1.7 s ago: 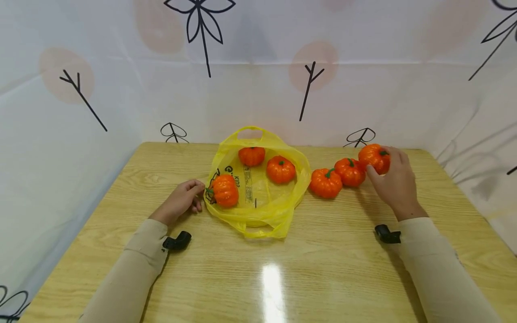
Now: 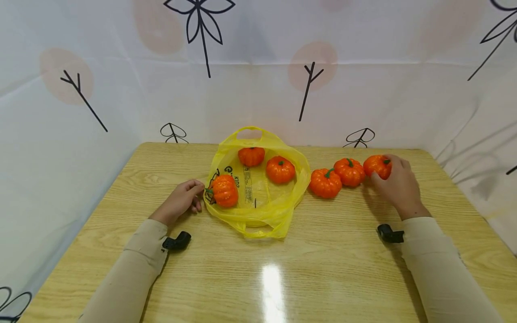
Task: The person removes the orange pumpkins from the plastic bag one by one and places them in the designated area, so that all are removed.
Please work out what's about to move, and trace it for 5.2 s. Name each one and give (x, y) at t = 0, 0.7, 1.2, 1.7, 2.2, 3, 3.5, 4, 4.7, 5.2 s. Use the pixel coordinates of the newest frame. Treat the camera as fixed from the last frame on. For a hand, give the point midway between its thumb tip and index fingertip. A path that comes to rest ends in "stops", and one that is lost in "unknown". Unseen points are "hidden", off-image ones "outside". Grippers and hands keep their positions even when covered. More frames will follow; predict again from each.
right hand: (389, 164) (385, 171) (384, 171) (370, 164) (334, 171) (279, 176) (244, 181) (229, 188) (230, 192) (236, 191)

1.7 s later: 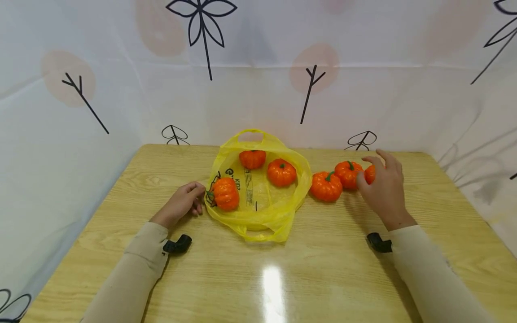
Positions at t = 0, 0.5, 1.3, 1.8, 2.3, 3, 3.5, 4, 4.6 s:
orange toy pumpkin: (225, 194) (225, 194) (225, 194) (225, 194) (225, 194) (227, 194) (233, 193) (237, 196) (255, 188)
right hand: (371, 167) (335, 175) (280, 179) (245, 184) (230, 190) (231, 194) (237, 194) (240, 194) (260, 190)

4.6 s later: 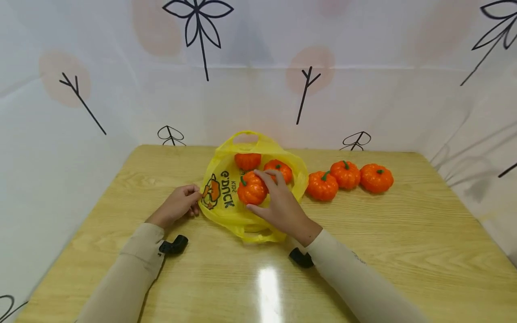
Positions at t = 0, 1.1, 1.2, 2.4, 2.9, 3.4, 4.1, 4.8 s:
orange toy pumpkin: (252, 188) (294, 200) (299, 201) (321, 201) (324, 198) (325, 197) (329, 193) (329, 193)
right hand: (257, 190) (302, 201) (307, 202) (331, 202) (337, 199) (338, 198) (343, 183) (327, 176)

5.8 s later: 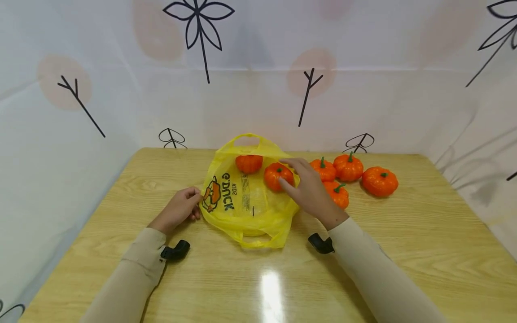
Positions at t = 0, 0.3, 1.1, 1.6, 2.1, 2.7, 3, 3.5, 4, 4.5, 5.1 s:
orange toy pumpkin: (279, 177) (278, 177) (279, 177) (276, 182) (272, 187) (268, 195) (271, 197) (276, 197) (285, 196) (300, 195) (327, 180)
right hand: (286, 171) (283, 171) (287, 176) (285, 182) (279, 188) (277, 194) (279, 200) (286, 202) (297, 201) (314, 202) (341, 185)

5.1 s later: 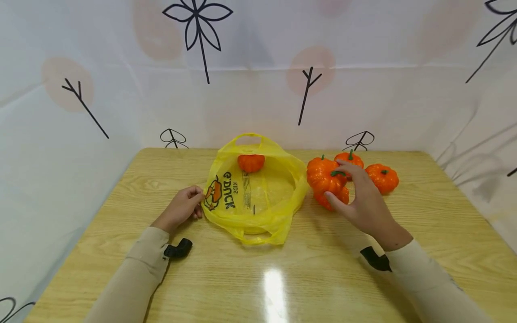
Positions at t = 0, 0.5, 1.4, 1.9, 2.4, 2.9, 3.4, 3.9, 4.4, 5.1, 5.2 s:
orange toy pumpkin: (326, 178) (347, 170) (364, 173) (362, 178) (361, 182) stops
right hand: (340, 182) (360, 172) (376, 170) (373, 177) (370, 181) (369, 184) (366, 184) (368, 176) (357, 174) (332, 172) (328, 172)

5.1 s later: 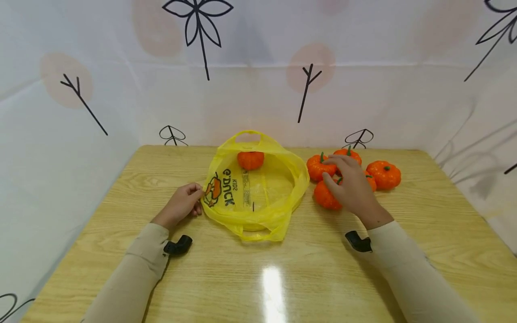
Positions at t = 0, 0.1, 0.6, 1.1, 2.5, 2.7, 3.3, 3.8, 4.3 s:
right hand: (331, 170) (328, 169) (302, 169) (267, 166) (259, 154) (260, 153) (259, 144) (254, 149) (255, 150)

